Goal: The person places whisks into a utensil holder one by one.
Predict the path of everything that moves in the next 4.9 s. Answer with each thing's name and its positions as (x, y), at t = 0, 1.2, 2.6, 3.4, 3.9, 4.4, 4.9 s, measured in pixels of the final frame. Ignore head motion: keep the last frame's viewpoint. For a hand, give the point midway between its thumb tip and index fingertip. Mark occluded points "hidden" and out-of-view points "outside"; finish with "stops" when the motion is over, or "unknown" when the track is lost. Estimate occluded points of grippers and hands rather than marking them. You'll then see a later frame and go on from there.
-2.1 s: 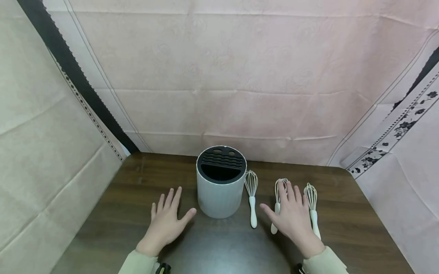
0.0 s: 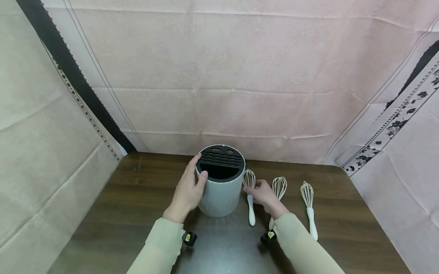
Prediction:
white whisk: (250, 195) (251, 194) (251, 194) (274, 164) (282, 150) (266, 149) (251, 153)
right hand: (250, 184) (249, 187) (250, 187) (279, 155) (288, 146) (274, 145) (256, 148)

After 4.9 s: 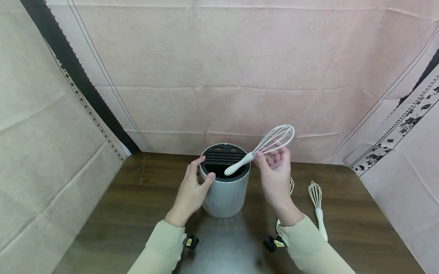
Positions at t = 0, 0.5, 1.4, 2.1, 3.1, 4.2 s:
white whisk: (258, 151) (247, 155) (240, 158) (233, 164) (228, 171) (228, 171)
right hand: (263, 147) (254, 149) (248, 151) (245, 150) (273, 162) (292, 180)

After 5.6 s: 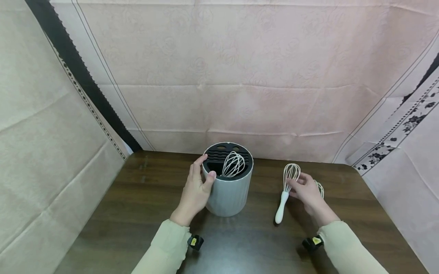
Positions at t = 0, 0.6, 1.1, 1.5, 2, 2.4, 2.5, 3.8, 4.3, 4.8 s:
white whisk: (286, 191) (285, 177) (297, 156) (296, 143) (274, 132) (249, 136) (246, 137) (218, 162) stops
right hand: (291, 176) (291, 159) (311, 144) (316, 135) (293, 126) (266, 126) (261, 126) (220, 142) (216, 152) (240, 151)

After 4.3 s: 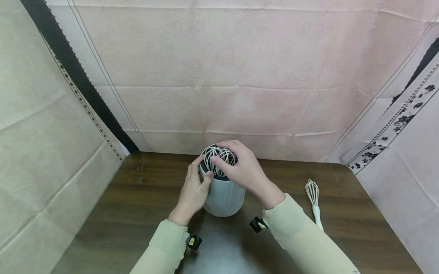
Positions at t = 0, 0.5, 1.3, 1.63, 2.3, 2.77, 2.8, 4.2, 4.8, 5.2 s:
white whisk: (316, 206) (316, 206) (316, 206) (316, 206) (316, 206) (310, 205) (310, 205) (284, 183) hidden (277, 151)
right hand: (213, 151) (237, 151) (284, 172) (298, 177) (314, 186) (316, 190) (316, 190) (296, 172) (302, 160) (310, 152)

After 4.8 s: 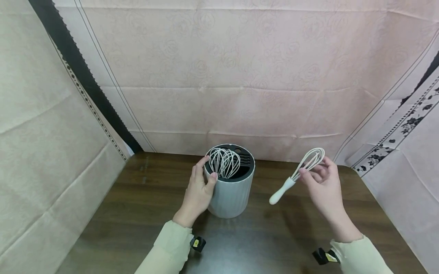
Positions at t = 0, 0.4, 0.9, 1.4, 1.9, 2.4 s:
white whisk: (296, 177) (301, 162) (296, 154) (274, 152) (254, 159) (245, 168)
right hand: (308, 162) (317, 154) (312, 148) (293, 147) (265, 153) (252, 158)

